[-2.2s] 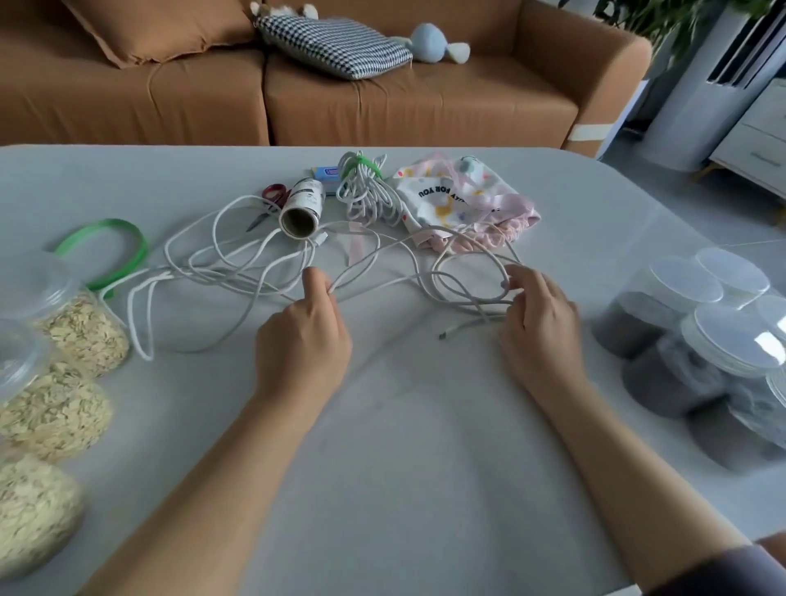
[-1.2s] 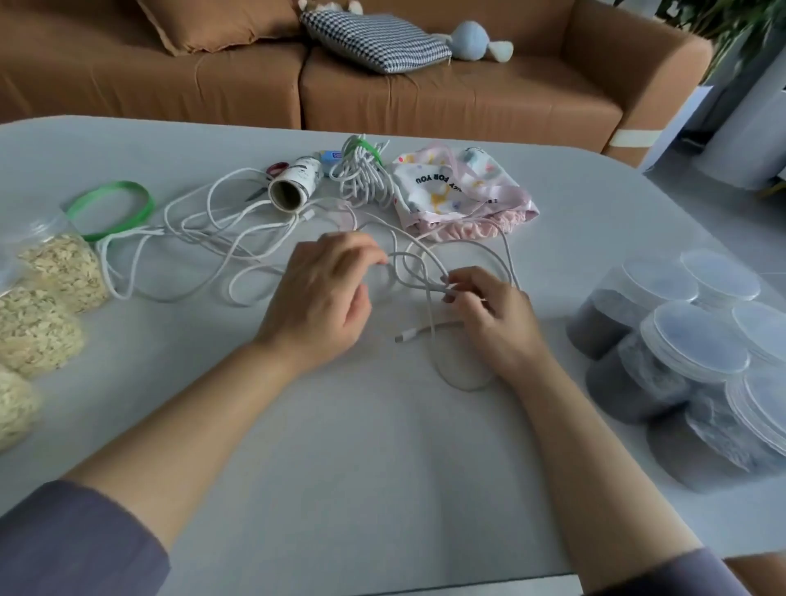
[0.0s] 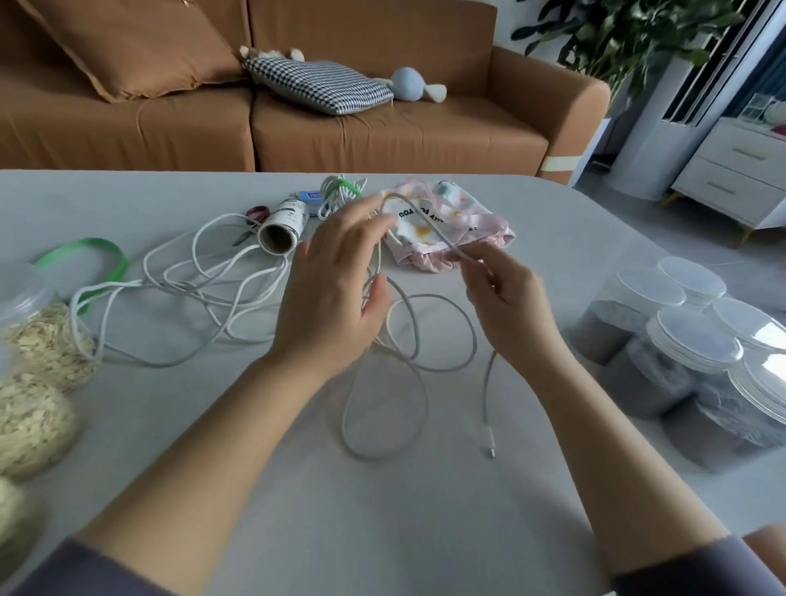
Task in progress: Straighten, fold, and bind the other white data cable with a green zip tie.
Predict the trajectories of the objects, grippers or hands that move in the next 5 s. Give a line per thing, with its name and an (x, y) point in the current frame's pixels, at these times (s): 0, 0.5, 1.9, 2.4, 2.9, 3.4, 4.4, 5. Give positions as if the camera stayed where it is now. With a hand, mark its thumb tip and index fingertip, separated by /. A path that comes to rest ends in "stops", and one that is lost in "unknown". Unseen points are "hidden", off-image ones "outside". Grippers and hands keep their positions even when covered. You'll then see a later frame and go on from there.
long white data cable: (381, 295) (355, 305) (374, 338) (371, 341) (359, 328) (357, 353) (375, 336) (372, 356)
left hand: (375, 273)/(388, 221) (355, 214)/(349, 229) (370, 324)/(363, 328) (357, 295)/(377, 273) (342, 282)/(337, 285) (365, 306)/(365, 315) (375, 333)/(366, 333) (368, 341)/(359, 348)
right hand: (474, 263)/(451, 257) (490, 261)/(481, 271) (478, 260)/(483, 287) (415, 354)/(414, 338) (447, 288)/(429, 299) (431, 298)/(407, 281) (466, 261)/(489, 292) (466, 265)/(475, 287)

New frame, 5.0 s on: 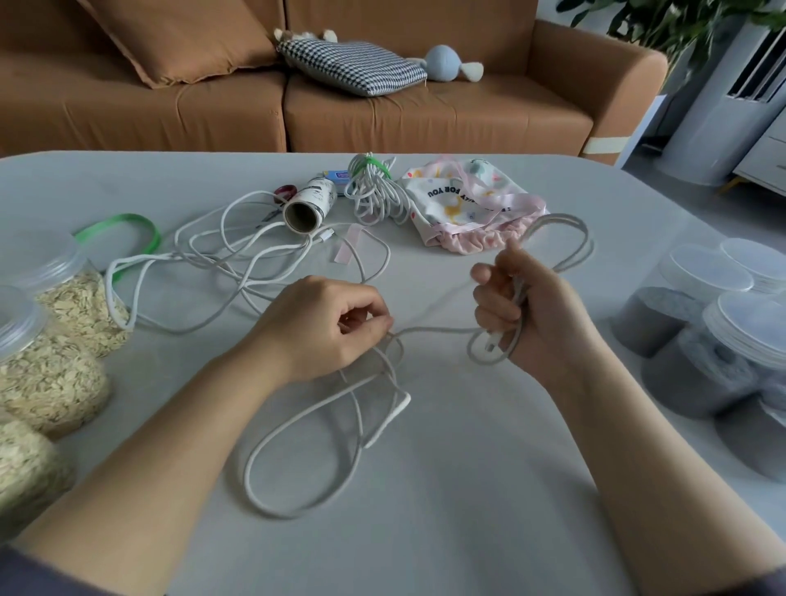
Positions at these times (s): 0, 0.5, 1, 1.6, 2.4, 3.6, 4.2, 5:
long white data cable: (393, 334) (385, 316) (410, 350) (429, 329) (433, 336) (460, 288) (493, 285) (440, 335)
left hand: (388, 318)/(380, 326) (376, 262)/(383, 279) (339, 246)/(340, 257) (382, 259)/(391, 250) (366, 270)/(396, 260) (382, 272)/(379, 278) (428, 344)/(422, 352) (406, 294)/(404, 288)
right hand: (497, 242)/(506, 264) (449, 272)/(469, 290) (425, 339)/(400, 344) (436, 329)/(399, 340) (418, 408)/(365, 396) (426, 276)/(417, 300) (457, 274)/(479, 200) (412, 369)/(402, 368)

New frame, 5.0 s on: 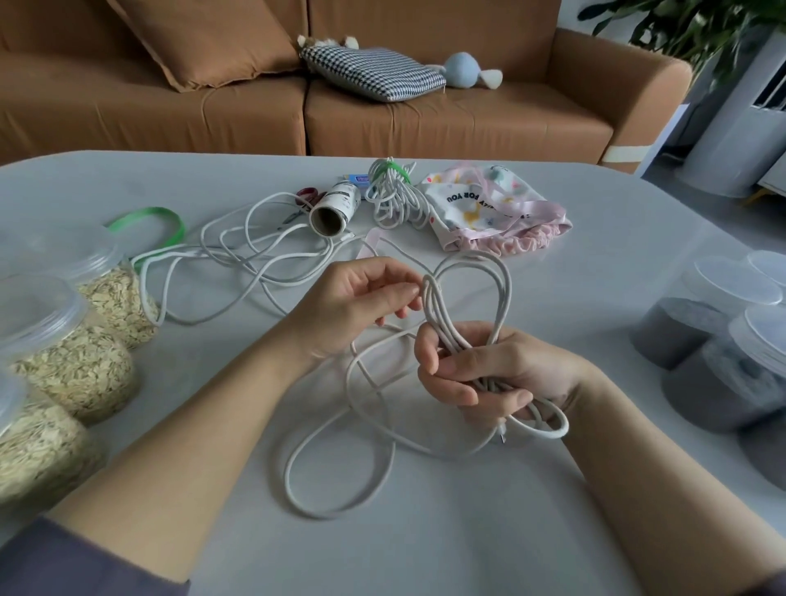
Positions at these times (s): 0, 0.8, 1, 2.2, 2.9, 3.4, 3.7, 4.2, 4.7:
long white data cable: (461, 338) (448, 351) (436, 337) (553, 311) (506, 291) (519, 280) (506, 288) (549, 287) (550, 283)
left hand: (428, 297)/(425, 291) (436, 296)/(446, 276) (409, 276)/(431, 259) (375, 267)/(350, 281) (405, 282)/(392, 297) (412, 283)/(409, 295) (413, 281)/(407, 293) (419, 302)/(413, 315) (454, 322)/(435, 331)
right hand: (432, 371)/(424, 369) (412, 380)/(376, 399) (419, 373)/(385, 362) (591, 244)/(586, 278) (470, 276)/(467, 287) (475, 266)/(505, 293) (450, 286)/(433, 271) (505, 246)/(511, 263) (525, 251)/(506, 230)

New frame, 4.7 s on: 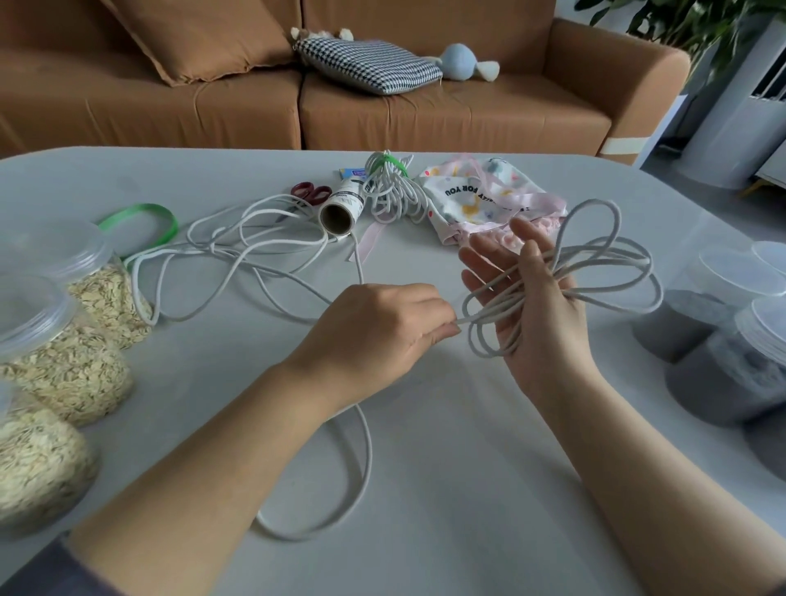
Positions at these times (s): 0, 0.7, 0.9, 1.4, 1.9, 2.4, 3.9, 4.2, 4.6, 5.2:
long white data cable: (553, 276) (461, 346) (448, 355) (422, 353) (508, 297) (479, 314) (502, 288) (508, 289) (496, 327) (463, 315)
green zip tie: (140, 230) (140, 230) (140, 230) (140, 230) (140, 230) (140, 230) (140, 230) (140, 230) (178, 281) (181, 281)
left hand: (455, 318)/(436, 327) (425, 297)/(435, 263) (428, 300)/(446, 277) (397, 301)/(404, 300) (394, 300)/(379, 311) (363, 255)/(349, 261) (403, 303)/(395, 311) (415, 316)/(408, 321) (390, 299)/(379, 307) (377, 275)/(372, 283)
right hand: (527, 244)/(507, 223) (418, 352)/(425, 381) (409, 382)/(418, 415) (392, 381)/(411, 377) (482, 265)/(489, 268) (444, 326)/(460, 321) (462, 274)/(473, 265) (481, 255)/(477, 268) (462, 326)/(472, 324) (423, 327)/(415, 326)

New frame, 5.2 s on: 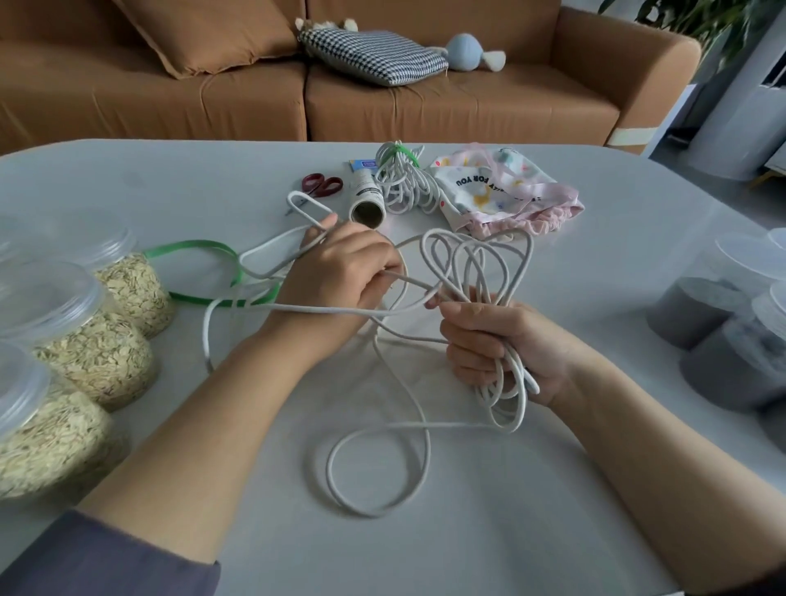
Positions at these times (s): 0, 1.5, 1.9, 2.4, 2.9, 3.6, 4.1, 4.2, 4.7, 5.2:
long white data cable: (481, 301) (505, 262) (491, 271) (527, 263) (525, 268) (523, 271) (465, 306) (454, 307) (473, 282) (520, 265)
left hand: (394, 263)/(388, 271) (353, 235)/(352, 247) (419, 278)/(411, 283) (380, 269)/(384, 269) (375, 266)/(395, 252) (341, 241)/(347, 235) (357, 259)/(383, 254) (362, 259)/(388, 254) (394, 241)/(398, 264) (357, 222)/(343, 251)
right hand: (445, 311)/(435, 312) (479, 232)/(495, 271) (458, 252)/(437, 252) (507, 218)/(514, 255) (494, 231)/(512, 253) (483, 238)/(504, 262) (425, 309)/(442, 319) (412, 316)/(428, 324) (418, 296)/(404, 280) (493, 233)/(493, 208)

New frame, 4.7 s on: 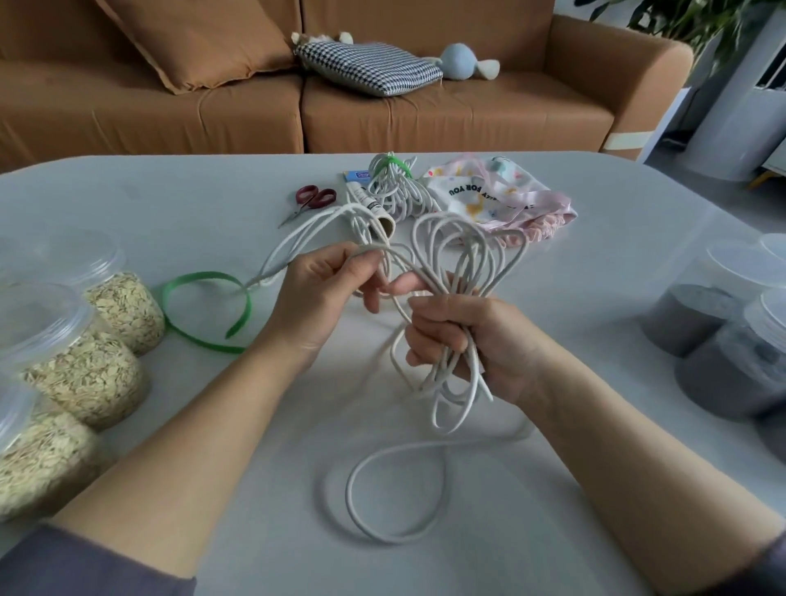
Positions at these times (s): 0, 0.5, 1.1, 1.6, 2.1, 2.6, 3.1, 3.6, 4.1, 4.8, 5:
long white data cable: (461, 295) (508, 277) (494, 276) (482, 274) (503, 297) (485, 292) (468, 280) (537, 261) (513, 262) (501, 263) (537, 257)
green zip tie: (206, 310) (206, 310) (206, 310) (206, 310) (206, 310) (206, 310) (206, 310) (206, 310) (211, 281) (271, 247) (270, 263)
left hand: (381, 255)/(386, 278) (345, 236)/(332, 265) (396, 269)/(390, 281) (412, 287)/(410, 295) (401, 304)/(395, 309) (370, 276)/(347, 298) (400, 275)/(379, 289) (358, 262)/(345, 272) (346, 235)/(367, 246) (418, 296)/(415, 290) (380, 276)/(363, 303)
right hand: (406, 309)/(392, 294) (481, 245)/(478, 221) (450, 259)/(433, 253) (443, 264)/(436, 270) (456, 270)/(489, 286) (448, 277)/(411, 268) (413, 304)/(441, 318) (502, 228)/(478, 270) (472, 264)/(454, 245) (465, 248)/(470, 263) (518, 216)/(502, 250)

